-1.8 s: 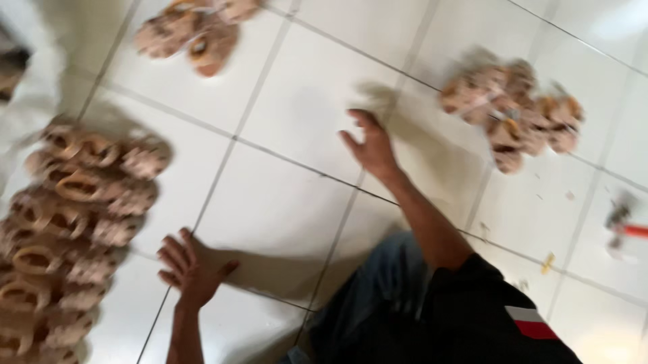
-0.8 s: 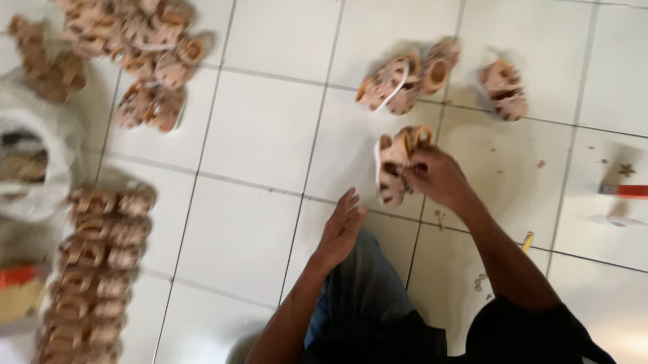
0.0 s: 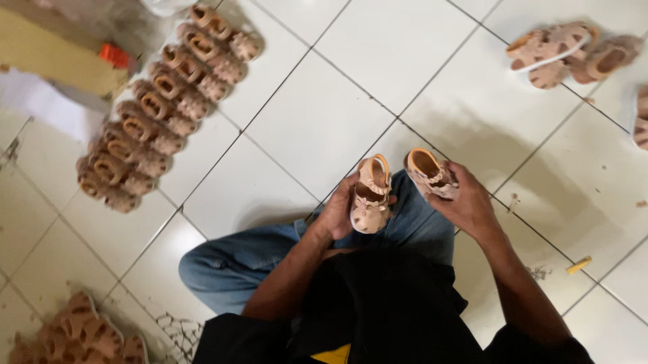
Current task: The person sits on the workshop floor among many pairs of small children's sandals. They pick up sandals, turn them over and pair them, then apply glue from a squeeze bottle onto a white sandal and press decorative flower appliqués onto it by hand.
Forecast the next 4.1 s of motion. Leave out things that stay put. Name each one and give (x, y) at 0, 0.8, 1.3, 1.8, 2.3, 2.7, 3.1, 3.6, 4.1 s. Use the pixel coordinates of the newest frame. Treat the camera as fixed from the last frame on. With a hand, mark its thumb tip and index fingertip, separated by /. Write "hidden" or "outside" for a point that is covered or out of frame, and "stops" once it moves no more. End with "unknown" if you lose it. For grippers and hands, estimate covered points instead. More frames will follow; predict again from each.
pink flower sandal: (371, 194) (293, 246) (172, 209) (153, 215) (141, 218) stops
pink flower sandal: (429, 174) (336, 228) (199, 216) (189, 233) (174, 237) stops
left hand: (357, 169)/(388, 179) (286, 191)/(310, 204) (162, 214)/(164, 205) (188, 217)/(149, 219) (201, 235)/(165, 242) (182, 226)/(148, 224) (342, 192)/(341, 144) (413, 152)/(419, 118) (495, 89)/(499, 60)
right hand: (426, 198)/(440, 163) (363, 230)/(328, 203) (217, 224)/(211, 202) (208, 240)/(202, 222) (199, 238)/(175, 215) (244, 213)/(233, 188) (545, 207)/(556, 179) (551, 132)/(560, 121) (534, 88)/(562, 66)

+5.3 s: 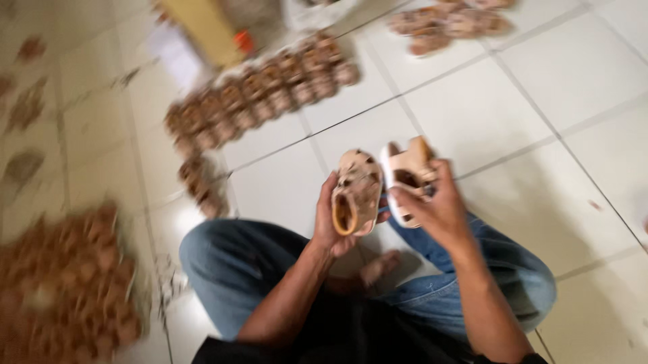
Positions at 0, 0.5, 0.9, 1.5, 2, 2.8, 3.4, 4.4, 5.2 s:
pink flower sandal: (356, 192) (236, 166) (242, 164) (246, 184) (210, 165) hidden hidden hidden (214, 164)
pink flower sandal: (408, 182) (272, 218) (261, 214) (249, 216) (221, 190) hidden hidden hidden (229, 190)
pink flower sandal: outside outside outside outside outside outside outside (587, 160) (351, 215)
pink flower sandal: outside outside outside outside outside outside outside outside (428, 203)
left hand: (333, 177)/(375, 178) (210, 166)/(241, 138) (218, 169)/(256, 143) (229, 188)/(252, 180) (230, 189)/(228, 182) (411, 200)/(423, 173) (599, 268)/(634, 247) (584, 185)/(577, 175) (361, 206)/(355, 198)
right hand: (394, 189)/(424, 161) (284, 236)/(300, 175) (273, 226)/(288, 171) (251, 206)/(254, 189) (226, 185)/(215, 162) (609, 261)/(630, 248) outside outside (442, 223)/(438, 174)

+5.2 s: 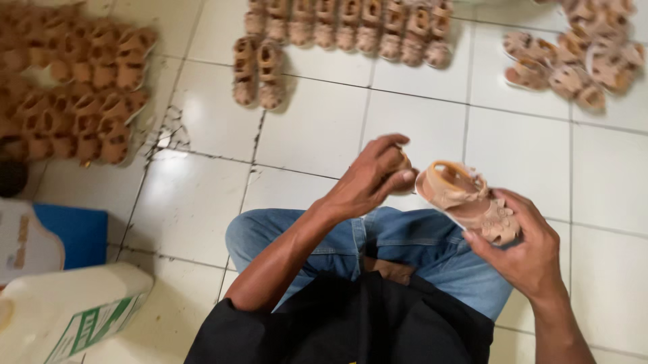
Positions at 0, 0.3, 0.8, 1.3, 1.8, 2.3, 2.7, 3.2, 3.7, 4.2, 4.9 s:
pink flower sandal: (401, 170) (345, 174) (376, 158) (336, 150) (307, 119) (296, 102) (292, 115) (297, 99) stops
pink flower sandal: (468, 202) (417, 188) (401, 162) (363, 140) (320, 87) (297, 67) stops
pink flower sandal: (528, 76) (528, 76) (528, 76) (528, 76) (528, 76) (528, 76) (528, 76) (534, 82) (493, 121) (446, 140) (437, 142)
pink flower sandal: (577, 87) (577, 87) (577, 87) (577, 87) (577, 87) (577, 87) (577, 87) (577, 87) (580, 103) (502, 151) (493, 158)
left hand: (410, 169)/(404, 161) (377, 157)/(376, 162) (371, 153)/(368, 133) (332, 170)/(323, 142) (313, 146)/(291, 130) (305, 134)/(287, 122) (297, 142)/(275, 135) (435, 136)/(432, 125) (483, 111)/(489, 121) (433, 129)/(433, 133) (437, 122)/(444, 132)
right hand: (465, 227)/(494, 183) (416, 216)/(432, 178) (404, 182)/(407, 155) (387, 154)/(377, 129) (321, 103)/(334, 89) (302, 82)/(307, 67) (334, 99)/(336, 83) (515, 103)/(534, 78) (568, 112)/(571, 120) (486, 173)/(523, 138) (491, 180)/(477, 164)

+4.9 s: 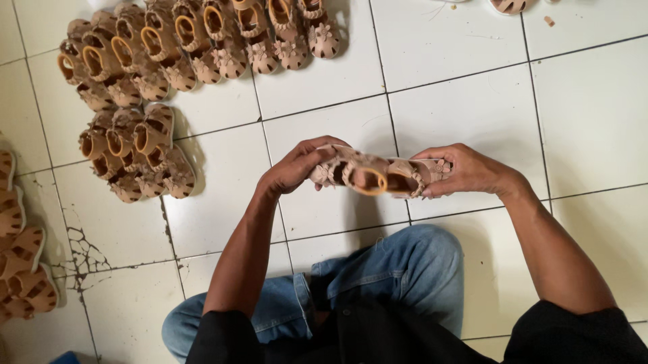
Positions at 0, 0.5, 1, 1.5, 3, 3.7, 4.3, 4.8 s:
pink flower sandal: (346, 170) (296, 162) (218, 137) (207, 119) (180, 120) stops
pink flower sandal: (415, 177) (318, 201) (242, 175) (210, 165) (199, 161) stops
left hand: (334, 151)/(351, 152) (264, 138)/(272, 140) (254, 184)/(213, 178) (239, 187)/(213, 174) (388, 283)/(400, 244) (412, 174)/(418, 137) (329, 107)/(335, 86) (406, 73)/(405, 46)
right hand: (427, 195)/(411, 166) (324, 201)/(311, 168) (253, 167)/(265, 136) (214, 143)/(232, 117) outside outside (570, 21)/outside (615, 51)/(620, 23)

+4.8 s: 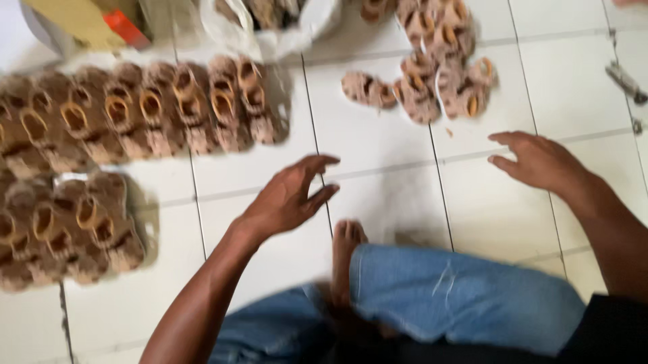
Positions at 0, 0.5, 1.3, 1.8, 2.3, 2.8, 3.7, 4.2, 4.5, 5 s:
pink flower sandal: (455, 91) (455, 91) (438, 131) (364, 191) (404, 116) (404, 129) (162, 213) (136, 195) (127, 192) (127, 192)
pink flower sandal: (369, 90) (369, 90) (369, 90) (369, 90) (363, 93) (343, 121) (159, 248) (154, 242) (144, 241) (144, 241)
left hand: (336, 188)/(336, 161) (358, 241)/(347, 212) (382, 195)/(373, 166) (361, 194)/(355, 164) (349, 82)/(330, 70) (321, 116)/(313, 108) (176, 265)/(153, 263) (188, 255)/(174, 260) (173, 264)/(170, 265) (340, 174)/(329, 160)
right hand: (495, 165)/(496, 143) (521, 171)/(518, 152) (437, 120)/(441, 114) (374, 218)/(365, 158) (393, 146)/(414, 116) (397, 161)/(409, 122) (206, 195)/(166, 179) (152, 197)/(164, 166) (151, 206)/(155, 178) (401, 106)/(412, 80)

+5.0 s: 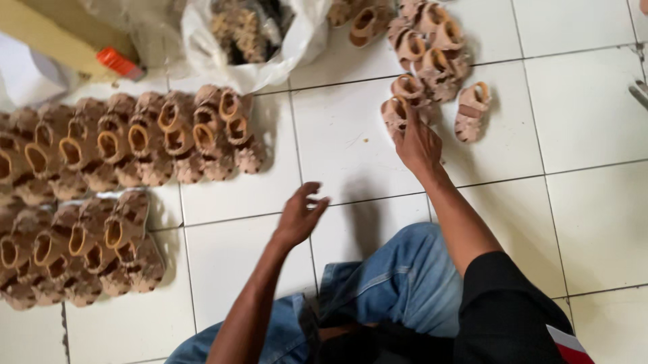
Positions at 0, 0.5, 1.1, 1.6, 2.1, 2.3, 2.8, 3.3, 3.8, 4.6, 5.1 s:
pink flower sandal: (396, 118) (396, 127) (342, 162) (298, 213) (178, 267) (179, 260) (170, 259) stops
pink flower sandal: (412, 95) (412, 95) (409, 103) (360, 193) (182, 230) (170, 218) (152, 214) stops
pink flower sandal: (472, 111) (472, 111) (472, 111) (472, 111) (472, 111) (472, 111) (472, 111) (472, 111) (470, 113) (452, 174) (396, 227)
pink flower sandal: (438, 74) (438, 74) (438, 74) (438, 74) (438, 74) (438, 74) (438, 74) (438, 74) (438, 74) (376, 169) (314, 260)
left hand: (329, 200)/(319, 184) (369, 180)/(355, 170) (327, 179)/(325, 164) (267, 217)/(279, 201) (168, 279)/(181, 266) (193, 276)/(180, 277) (213, 271)/(222, 273) (295, 232)/(292, 223) (416, 127)/(400, 118) (320, 156)/(344, 156) (265, 224)/(293, 218)
right hand: (394, 129)/(405, 103) (395, 132)/(398, 124) (404, 127)/(428, 100) (377, 205)/(371, 168) (222, 210)/(188, 197) (209, 203)/(173, 188) (164, 213)/(171, 184) (408, 137)/(419, 121) (449, 137)/(474, 125) (451, 199)/(463, 164) (415, 237)/(403, 198)

